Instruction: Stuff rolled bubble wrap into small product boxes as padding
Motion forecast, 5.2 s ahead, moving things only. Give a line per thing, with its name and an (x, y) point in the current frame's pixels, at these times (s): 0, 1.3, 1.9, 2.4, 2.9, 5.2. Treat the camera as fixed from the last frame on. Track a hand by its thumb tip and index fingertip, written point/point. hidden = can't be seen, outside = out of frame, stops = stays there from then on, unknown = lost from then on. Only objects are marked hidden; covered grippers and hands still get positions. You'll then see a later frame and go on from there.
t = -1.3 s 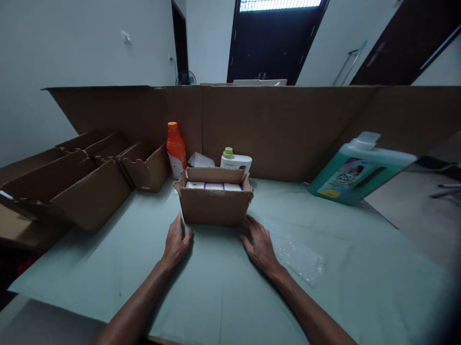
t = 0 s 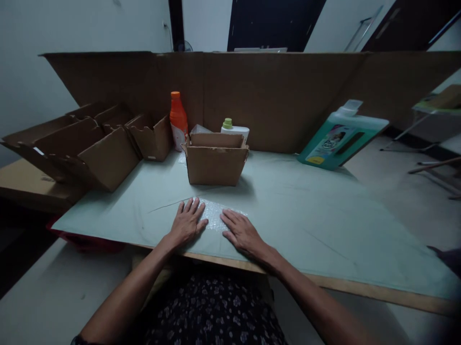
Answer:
clear bubble wrap sheet: (215, 215) (213, 208) (206, 210) (211, 209) (218, 208) (218, 148)
left hand: (206, 221)/(205, 207) (181, 211)/(191, 200) (190, 209)/(195, 202) (204, 212)/(207, 206) (204, 214)/(208, 207) (210, 137)/(204, 144)
right hand: (224, 232)/(217, 218) (235, 218)/(229, 214) (215, 214)/(211, 205) (215, 213)/(212, 205) (235, 218)/(233, 208) (234, 139)/(237, 138)

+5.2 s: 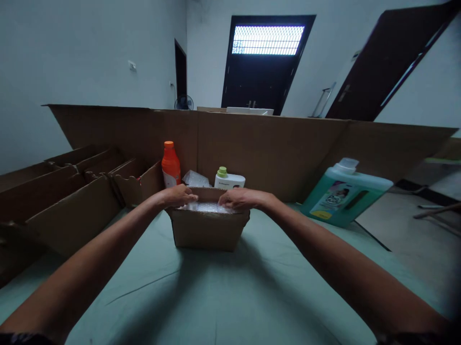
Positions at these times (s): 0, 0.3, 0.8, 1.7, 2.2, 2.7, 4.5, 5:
small cardboard box with white packs: (209, 221) (209, 221) (247, 217) (291, 255) (410, 255) hidden (369, 243) (369, 243)
small cardboard box with red and white packets: (138, 184) (138, 184) (138, 184) (138, 184) (138, 184) (138, 184) (207, 233) (208, 235)
left hand: (197, 194)/(191, 201) (171, 205)/(169, 196) (214, 232)/(207, 209) (254, 257)/(244, 231) (262, 319)/(272, 296) (217, 334)/(224, 312) (172, 263)/(171, 240) unknown
right hand: (225, 197)/(229, 198) (258, 207)/(252, 207) (262, 241)/(264, 235) (317, 295)/(340, 258) (400, 269)/outside (270, 279)/(265, 266) (237, 252)/(232, 251) (211, 197)/(206, 193)

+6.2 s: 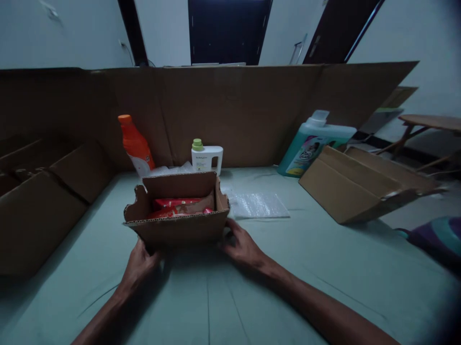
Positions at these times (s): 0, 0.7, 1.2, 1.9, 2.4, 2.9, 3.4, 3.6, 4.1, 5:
small cardboard box with red and white packets: (180, 215) (177, 195) stops
clear bubble wrap sheet: (259, 205) (227, 244) (179, 263) (182, 277) (179, 277) (170, 296) (161, 277) (161, 276) (163, 270) (169, 262)
left hand: (161, 240)/(155, 229) (151, 234)/(138, 218) (177, 286)/(182, 262) (158, 295)/(169, 281) (152, 286)/(163, 280) (157, 258)/(169, 252) (157, 327)/(167, 293) (158, 299)/(166, 281) (160, 284)/(165, 266) (169, 263)/(176, 253)
right hand: (222, 237)/(217, 214) (223, 258)/(217, 259) (191, 284)/(181, 264) (229, 279)/(214, 271) (217, 275)/(203, 278) (211, 314)/(190, 313) (175, 308)/(169, 296) (184, 290)/(177, 279) (179, 298)/(171, 294) (180, 285)/(177, 278)

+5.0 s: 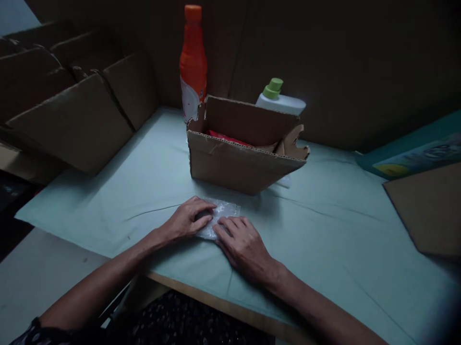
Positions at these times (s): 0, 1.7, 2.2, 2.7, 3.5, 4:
small cardboard box with red and white packets: (243, 148) (234, 190) (233, 193) (219, 184) (189, 176) (425, 304)
clear bubble wrap sheet: (218, 218) hidden (188, 200) stops
left hand: (209, 216)/(216, 209) (179, 209)/(200, 210) (171, 224)/(194, 221) (171, 218)/(167, 194) (167, 227)/(144, 199) (309, 274)/(316, 241)

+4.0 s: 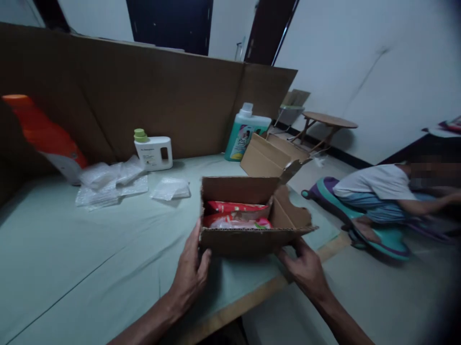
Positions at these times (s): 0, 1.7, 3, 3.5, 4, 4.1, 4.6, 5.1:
small cardboard box with red snack bags: outside outside hidden (116, 276) (106, 282) (107, 278) (111, 265) (90, 267)
long clear bubble wrap strip: (171, 189) (171, 189) (171, 189) (171, 189) (95, 180) (93, 181) (91, 178) (81, 167)
left hand: (205, 249)/(200, 223) (146, 294)/(160, 265) outside (45, 326)/(43, 325) (41, 325)/(34, 317) (42, 330)/(41, 320) (47, 336)/(48, 337) (40, 332)/(41, 324)
right hand: (273, 243)/(276, 235) (199, 210)/(200, 192) unknown

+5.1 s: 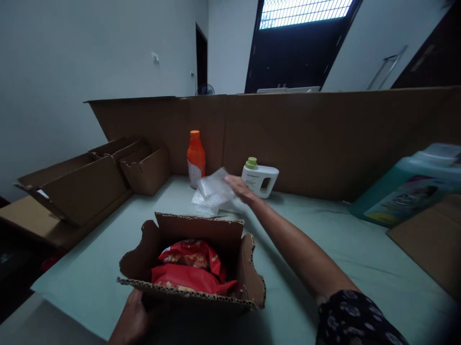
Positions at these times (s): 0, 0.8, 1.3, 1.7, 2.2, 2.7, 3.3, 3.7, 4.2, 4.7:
small cardboard box with red snack bags: (193, 265) (194, 266) (228, 209) stops
long clear bubble wrap strip: (215, 186) (308, 273) (308, 273) (300, 286) (297, 335) (292, 321) (294, 315) (288, 298) (285, 310) (279, 309)
right hand: (226, 172)/(226, 171) (258, 320)/(240, 262) (257, 244)/(256, 221) (287, 311)/(282, 281) (279, 287)/(266, 265) (317, 324)/(295, 299) outside outside outside outside/(290, 340)

